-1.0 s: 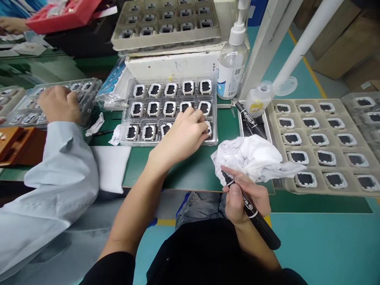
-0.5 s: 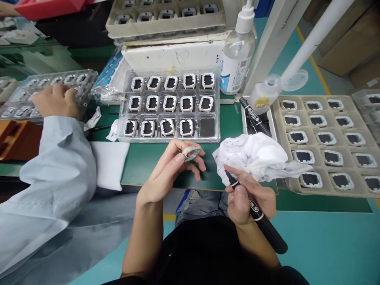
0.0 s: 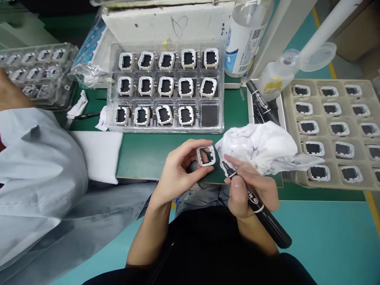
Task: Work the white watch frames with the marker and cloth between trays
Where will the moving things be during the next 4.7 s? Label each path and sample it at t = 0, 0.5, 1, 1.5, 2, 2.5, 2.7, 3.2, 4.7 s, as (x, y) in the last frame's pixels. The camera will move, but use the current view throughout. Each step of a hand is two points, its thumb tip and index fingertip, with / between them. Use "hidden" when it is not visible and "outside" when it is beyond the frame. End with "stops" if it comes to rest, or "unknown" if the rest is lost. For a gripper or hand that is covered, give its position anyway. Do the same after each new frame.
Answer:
white watch frame: (206, 156) (211, 159) stops
black marker pen: (258, 206) (252, 199) (251, 195) (249, 195) (247, 198) stops
left hand: (216, 168)/(214, 146) (217, 168)/(216, 151) (216, 166)/(218, 152) (215, 166)/(218, 153) stops
right hand: (227, 177)/(231, 177) (223, 168)/(223, 169) (223, 164)/(222, 167) (221, 164)/(220, 164) (219, 164)/(217, 165) (220, 164)/(216, 169) stops

